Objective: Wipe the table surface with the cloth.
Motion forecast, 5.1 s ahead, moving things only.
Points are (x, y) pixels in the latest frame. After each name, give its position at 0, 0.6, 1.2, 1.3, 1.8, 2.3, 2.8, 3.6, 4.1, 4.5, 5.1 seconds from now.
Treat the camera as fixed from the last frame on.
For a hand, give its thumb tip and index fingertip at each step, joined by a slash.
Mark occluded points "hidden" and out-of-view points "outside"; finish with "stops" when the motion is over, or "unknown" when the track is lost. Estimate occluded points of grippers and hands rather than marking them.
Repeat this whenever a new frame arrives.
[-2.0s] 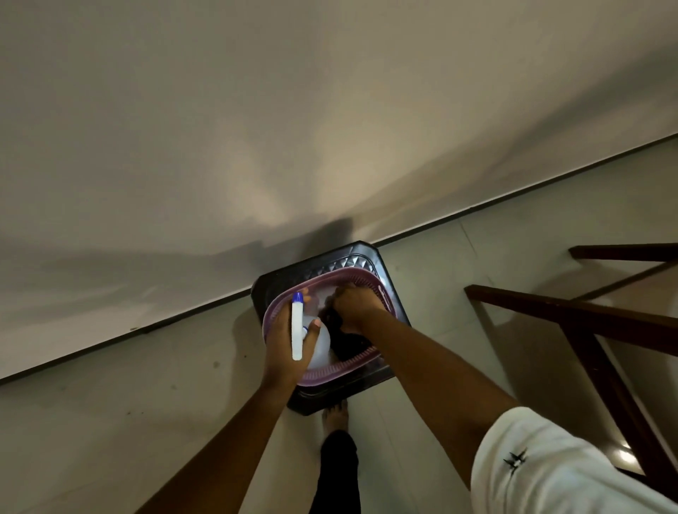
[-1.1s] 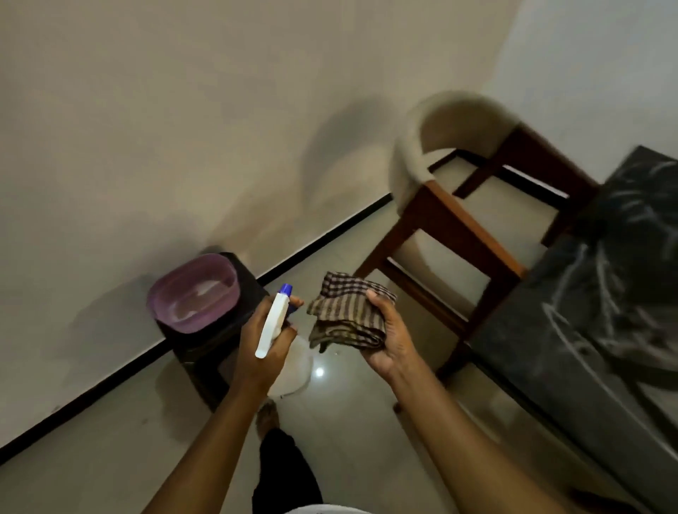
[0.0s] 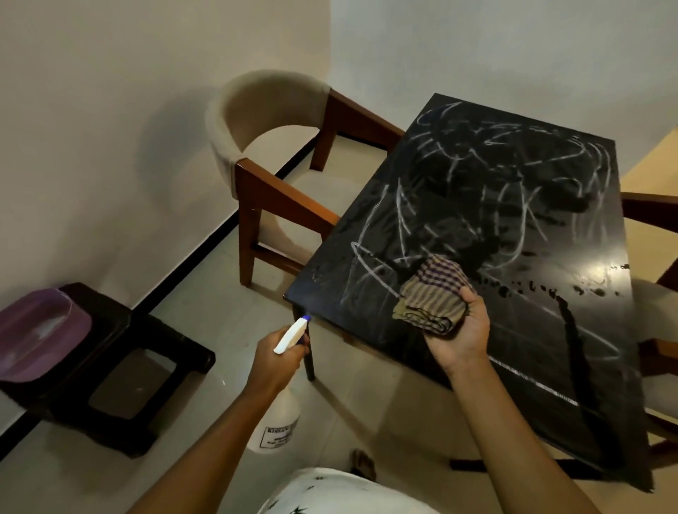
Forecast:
white spray bottle with blue nozzle: (280, 406) (294, 371) (269, 345) (266, 337) (260, 312) (262, 312) (267, 308) (276, 308) (282, 318) (285, 330) (283, 342)
checkered cloth: (433, 296) (344, 307) (320, 295) (314, 290) (331, 296) (340, 288) (339, 235) (349, 232) (357, 272) (336, 277) (311, 292)
left hand: (302, 345)/(305, 338) (290, 329)/(294, 313) (264, 313)/(265, 294) (264, 304)/(264, 285) (261, 283)/(259, 266) (267, 280)/(262, 262) (274, 274)/(269, 254) (280, 278)/(275, 261) (286, 287)/(280, 270) (280, 300)/(276, 278) (272, 312)/(266, 287)
right hand: (460, 290)/(437, 273) (331, 328)/(327, 291) (305, 325)/(303, 298) (297, 315)/(296, 292) (315, 321)/(317, 295) (316, 307)/(323, 285) (318, 243)/(328, 224) (324, 242)/(335, 221) (331, 288)/(340, 261) (310, 298)/(314, 270) (297, 320)/(286, 294)

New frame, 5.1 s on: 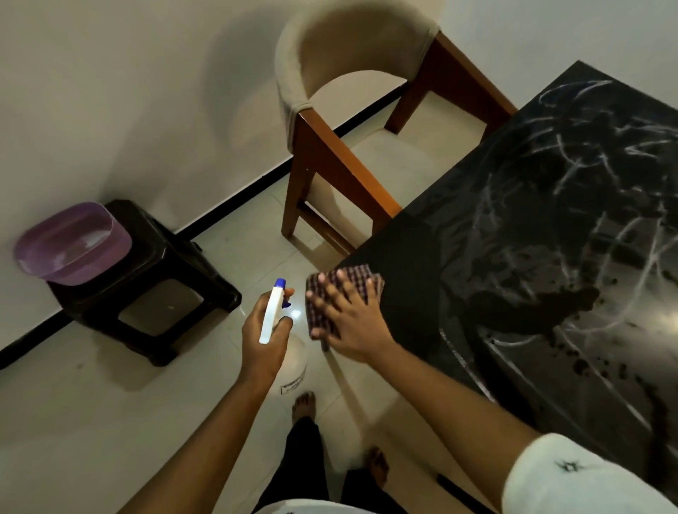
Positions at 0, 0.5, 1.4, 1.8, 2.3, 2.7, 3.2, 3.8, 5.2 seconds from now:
white spray bottle with blue nozzle: (289, 358) (333, 378) (373, 408) (379, 412) (400, 439) (404, 465) outside outside outside
checkered cloth: (340, 298) (412, 279) (443, 371) (444, 309) (469, 402) (485, 460) outside outside (616, 479)
left hand: (287, 317)/(286, 289) (335, 335)/(335, 310) (373, 362)/(377, 339) (381, 366)/(378, 340) (406, 397)/(406, 364) (409, 418)/(408, 385) (451, 492)/(454, 456) outside outside
right hand: (315, 327)/(311, 291) (383, 295)/(390, 264) (406, 404)/(414, 354) (407, 328)/(419, 287) (434, 448)/(440, 406) (472, 489)/(457, 431) outside/(535, 506) outside outside/(572, 463)

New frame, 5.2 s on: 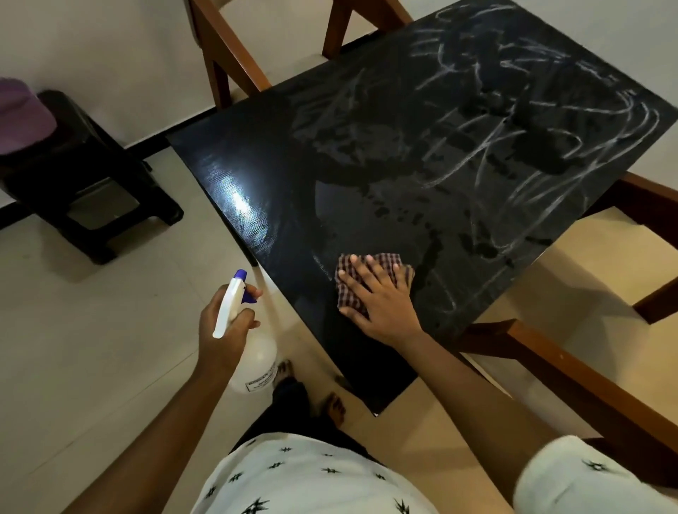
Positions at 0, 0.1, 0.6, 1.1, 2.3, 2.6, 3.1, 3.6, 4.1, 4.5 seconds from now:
white spray bottle with blue nozzle: (253, 350) (254, 347) (261, 334) (252, 334) (239, 294) (244, 299) (277, 330) (314, 378) stops
checkered cloth: (371, 280) (369, 320) (398, 274) (327, 255) (322, 245) (330, 271) (354, 258) (382, 319) (416, 341) (431, 285)
left hand: (254, 311)/(255, 286) (253, 308)/(254, 283) (262, 295)/(248, 272) (251, 297)/(252, 272) (242, 262)/(245, 241) (251, 266)/(251, 245) (273, 294)/(264, 274) (306, 339)/(293, 317) (310, 338)/(289, 319) (309, 337)/(288, 314)
right hand: (345, 306)/(345, 272) (348, 355)/(342, 314) (368, 293)/(370, 260) (304, 282)/(298, 252) (295, 270)/(297, 239) (302, 298)/(304, 263) (328, 279)/(330, 247) (365, 350)/(353, 317) (401, 372)/(386, 337) (410, 307)/(404, 274)

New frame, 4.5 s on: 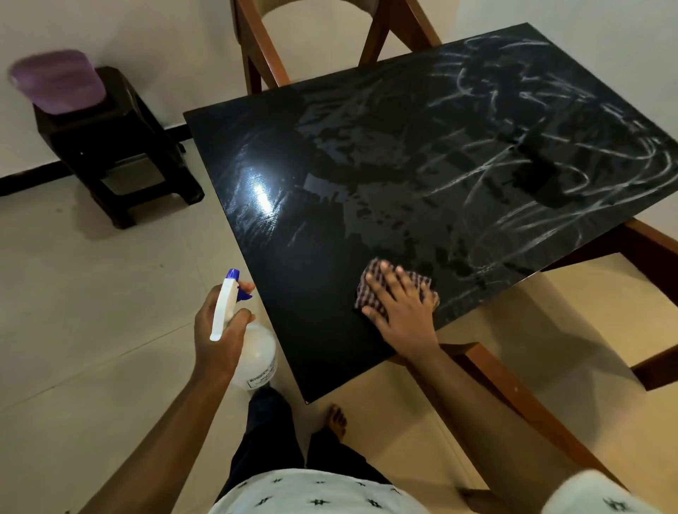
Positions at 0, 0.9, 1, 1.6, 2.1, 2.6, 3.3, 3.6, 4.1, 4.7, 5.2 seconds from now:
white spray bottle with blue nozzle: (252, 347) (248, 325) (247, 320) (228, 266) (222, 252) (215, 240) (202, 230) (192, 220) (211, 182) (211, 128) (213, 99)
checkered cloth: (393, 288) (382, 310) (385, 272) (364, 250) (337, 251) (341, 197) (305, 208) (344, 164) (347, 169) (337, 124) (325, 115)
left hand: (253, 309)/(241, 285) (244, 288)/(236, 262) (243, 282)/(235, 256) (228, 229)/(223, 209) (225, 217)/(223, 200) (222, 207)/(222, 192) (216, 200)/(225, 184) (213, 185)/(231, 173) (245, 133)/(250, 135) (229, 93)/(238, 88) (228, 62)/(233, 65)
right hand: (367, 305)/(370, 274) (362, 332)/(354, 299) (362, 290)/(360, 260) (339, 266)/(340, 240) (312, 271)/(312, 242) (314, 210)/(322, 186) (281, 225)/(281, 201) (318, 167)/(330, 148) (322, 178)/(333, 157) (313, 129)/(323, 114) (301, 120)/(311, 106)

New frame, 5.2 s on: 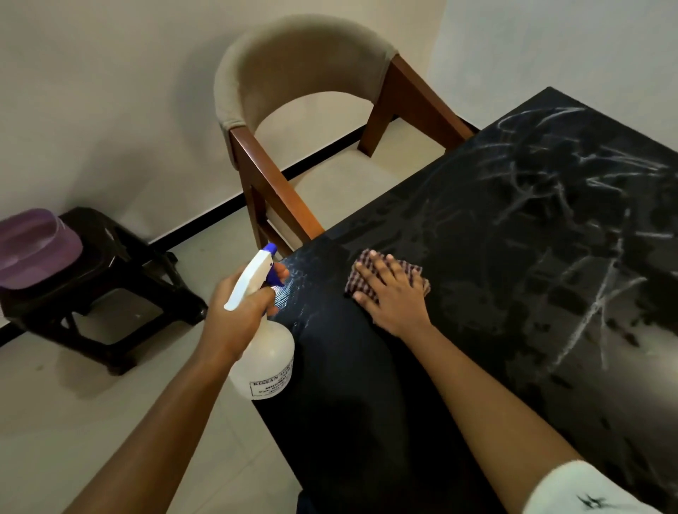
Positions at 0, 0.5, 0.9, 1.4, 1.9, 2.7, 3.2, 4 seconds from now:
white spray bottle with blue nozzle: (263, 344) (268, 314) (275, 313) (277, 306) (281, 306) (284, 309) (291, 319) (414, 442)
checkered cloth: (385, 277) (365, 259) (345, 285) (334, 280) (347, 255) (377, 336) (411, 349) (494, 422)
left hand: (278, 295)/(272, 271) (275, 270)/(273, 247) (286, 263)/(281, 241) (282, 247)/(276, 229) (292, 247)/(283, 221) (296, 250)/(280, 224) (301, 266)/(290, 238) (403, 373)/(397, 345)
right hand: (358, 291)/(361, 262) (342, 277)/(340, 250) (331, 308)/(317, 279) (315, 307)/(305, 278) (324, 271)/(328, 242) (355, 366)/(349, 328) (385, 373)/(382, 333) (478, 459)/(459, 408)

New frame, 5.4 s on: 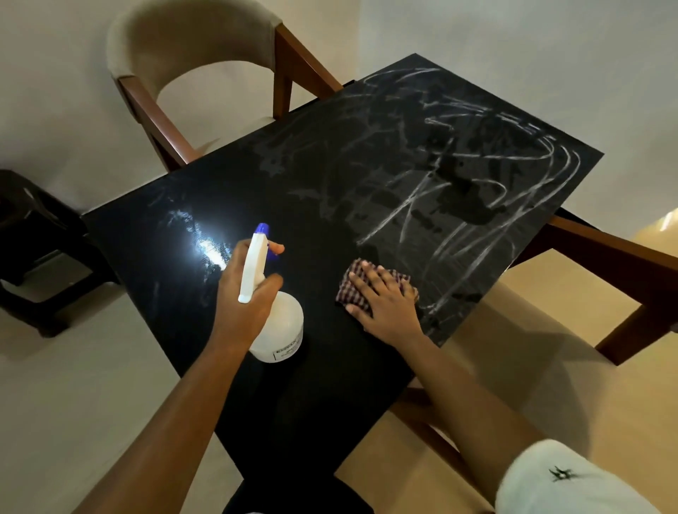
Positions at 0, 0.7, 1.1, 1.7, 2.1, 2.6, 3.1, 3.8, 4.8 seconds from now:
white spray bottle with blue nozzle: (276, 317) (302, 397) (339, 369) (356, 401) (293, 405) (269, 479) (371, 439) (367, 358) (310, 275)
checkered cloth: (376, 287) (401, 313) (372, 416) (545, 294) (391, 321) (344, 503) (532, 328) (427, 296) (355, 232)
left hand: (280, 273)/(277, 246) (307, 342)/(306, 310) (342, 315)/(349, 290) (408, 338)/(414, 328) (308, 351)/(328, 321) (268, 413)/(275, 373) (412, 366)/(418, 355) (363, 306)/(373, 286) (298, 239)/(287, 219)
right hand: (350, 305)/(354, 274) (376, 325)/(382, 296) (375, 431)/(358, 401) (562, 279)/(528, 269) (394, 331)/(384, 304) outside/(327, 496) (539, 315)/(525, 301) (410, 314)/(398, 293) (334, 247)/(335, 220)

